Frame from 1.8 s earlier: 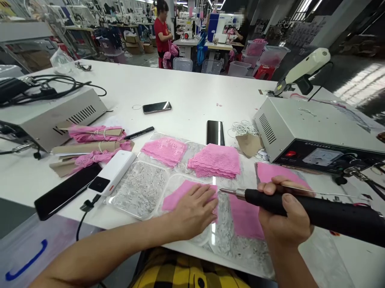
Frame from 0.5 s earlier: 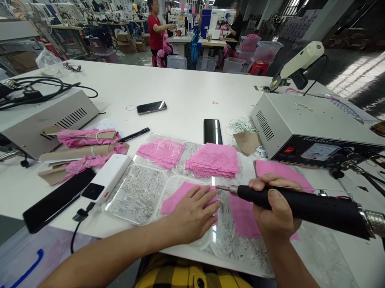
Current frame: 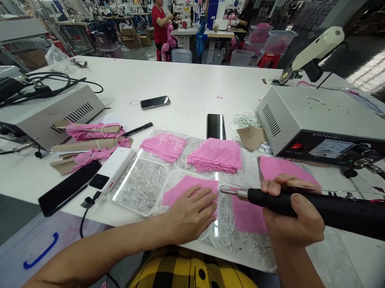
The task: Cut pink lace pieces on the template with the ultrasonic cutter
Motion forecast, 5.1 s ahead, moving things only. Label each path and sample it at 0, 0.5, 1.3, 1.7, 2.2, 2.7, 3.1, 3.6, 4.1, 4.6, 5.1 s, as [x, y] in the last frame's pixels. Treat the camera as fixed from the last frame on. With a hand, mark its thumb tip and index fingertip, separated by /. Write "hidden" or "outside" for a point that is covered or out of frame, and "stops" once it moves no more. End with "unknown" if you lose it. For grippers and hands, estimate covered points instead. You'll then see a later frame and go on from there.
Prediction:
black ultrasonic cutter handpiece: [316, 208] [312, 208] [305, 206] [316, 211] [310, 215] [303, 213] [285, 190] [266, 182] [263, 177] [249, 174] [247, 173]
left hand: [216, 217]/[218, 204] [216, 212]/[219, 199] [215, 213]/[221, 200] [217, 213]/[218, 196] [217, 213]/[218, 199] stops
right hand: [292, 196]/[291, 187] [289, 199]/[286, 188] [281, 198]/[281, 191] [292, 201]/[289, 192] [288, 207]/[283, 195] [290, 206]/[286, 198] [272, 181]/[274, 174] [249, 174]/[250, 168] [245, 172]/[247, 169] [230, 167]/[232, 162] [227, 168]/[230, 166]

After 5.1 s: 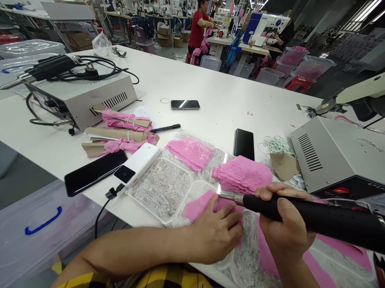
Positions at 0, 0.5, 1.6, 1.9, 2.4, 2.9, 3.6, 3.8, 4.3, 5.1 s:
black ultrasonic cutter handpiece: [310, 214] [305, 221] [281, 215] [276, 218] [271, 218] [320, 235] outside outside outside outside
left hand: [242, 239]/[241, 225] [225, 241]/[225, 228] [188, 227]/[192, 212] [187, 226]/[192, 211] [181, 226]/[186, 213] [175, 219]/[183, 213] [225, 248]/[233, 247] [258, 252]/[261, 249] [271, 256]/[275, 240] [270, 255]/[276, 240]
right hand: [279, 200]/[281, 198] [287, 209]/[290, 201] [255, 202]/[260, 199] [251, 205]/[253, 200] [248, 204]/[252, 200] [300, 221]/[297, 211] outside outside outside outside

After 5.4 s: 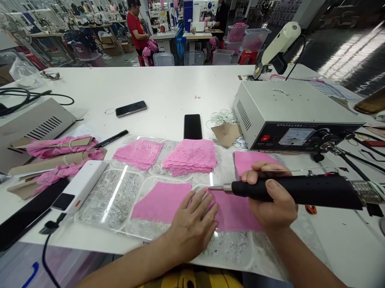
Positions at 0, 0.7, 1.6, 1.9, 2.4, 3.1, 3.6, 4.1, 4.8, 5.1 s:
black ultrasonic cutter handpiece: [292, 190] [289, 189] [292, 199] [287, 198] [290, 201] [302, 201] [314, 196] [338, 194] [330, 192] [360, 195]
left hand: [216, 220]/[219, 206] [217, 219]/[219, 206] [191, 203]/[211, 194] [191, 206]/[212, 193] [194, 208]/[213, 195] [195, 207]/[212, 198] [209, 208]/[213, 196] stops
right hand: [266, 182]/[265, 172] [259, 180]/[259, 174] [272, 193]/[268, 184] [270, 193]/[265, 185] [271, 195]/[266, 187] [282, 194]/[276, 186] [287, 189]/[286, 179] [311, 185]/[311, 178] [299, 183]/[298, 179] [328, 184]/[324, 179]

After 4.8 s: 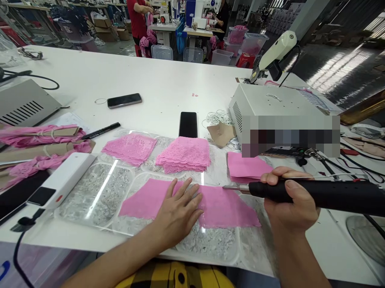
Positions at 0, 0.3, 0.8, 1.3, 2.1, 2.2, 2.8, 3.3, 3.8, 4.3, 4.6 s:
black ultrasonic cutter handpiece: [313, 194] [338, 198] [354, 213] [348, 212] [334, 205] [340, 207] [349, 215] [375, 226] outside outside outside
left hand: [200, 207]/[204, 196] [199, 207]/[204, 198] [202, 214]/[210, 204] [202, 214]/[209, 203] [202, 214]/[209, 204] [202, 214]/[209, 204] [202, 214]/[208, 204] [202, 214]/[208, 204] [213, 226]/[223, 218] [253, 221]/[251, 212] [252, 227]/[252, 215]
right hand: [287, 185]/[286, 181] [312, 187]/[309, 182] [323, 199]/[321, 194] [317, 198]/[315, 191] [300, 189]/[303, 187] [308, 192]/[310, 186] [316, 201]/[316, 194] [334, 209]/[332, 201] [352, 224]/[350, 214] [379, 254]/[380, 244] [382, 252]/[377, 241]

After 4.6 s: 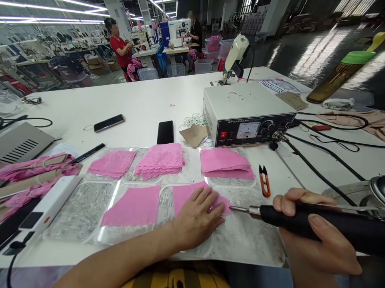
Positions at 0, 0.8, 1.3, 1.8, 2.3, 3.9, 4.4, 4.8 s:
black ultrasonic cutter handpiece: [328, 227] [315, 216] [314, 219] [311, 215] [308, 213] hidden hidden [232, 235]
pink lace piece: [198, 200] [198, 200] [198, 200] [198, 200] [198, 200] [198, 200] [192, 198] [148, 206]
left hand: [223, 219]/[223, 207] [228, 229]/[230, 208] [228, 231]/[230, 208] [228, 229]/[230, 206] [227, 229]/[230, 207] [225, 231]/[223, 224] [219, 208]/[222, 203] [127, 194]/[131, 195]
right hand: [309, 216]/[308, 206] [306, 206]/[303, 201] [308, 212]/[307, 204] [297, 210]/[299, 205] [290, 203]/[292, 197] unknown

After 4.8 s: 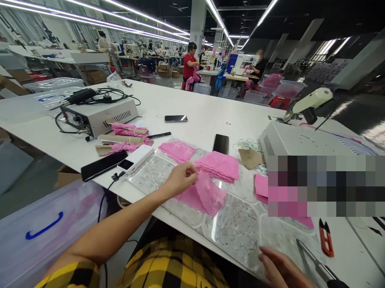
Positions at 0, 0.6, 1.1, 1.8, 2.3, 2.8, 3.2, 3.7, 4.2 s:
pink lace piece: [188, 197] [188, 197] [191, 197] [189, 182] [176, 153] hidden hidden hidden hidden
pink lace piece: [209, 193] [190, 192] [188, 194] [185, 179] [173, 151] [173, 147] stops
left hand: [196, 175]/[197, 177] [169, 187]/[172, 188] [166, 191]/[172, 187] [169, 160]/[170, 163] [164, 145]/[165, 145] [201, 167]/[204, 165] [206, 164]/[208, 161] [209, 160]/[210, 157] [196, 161]/[197, 165]

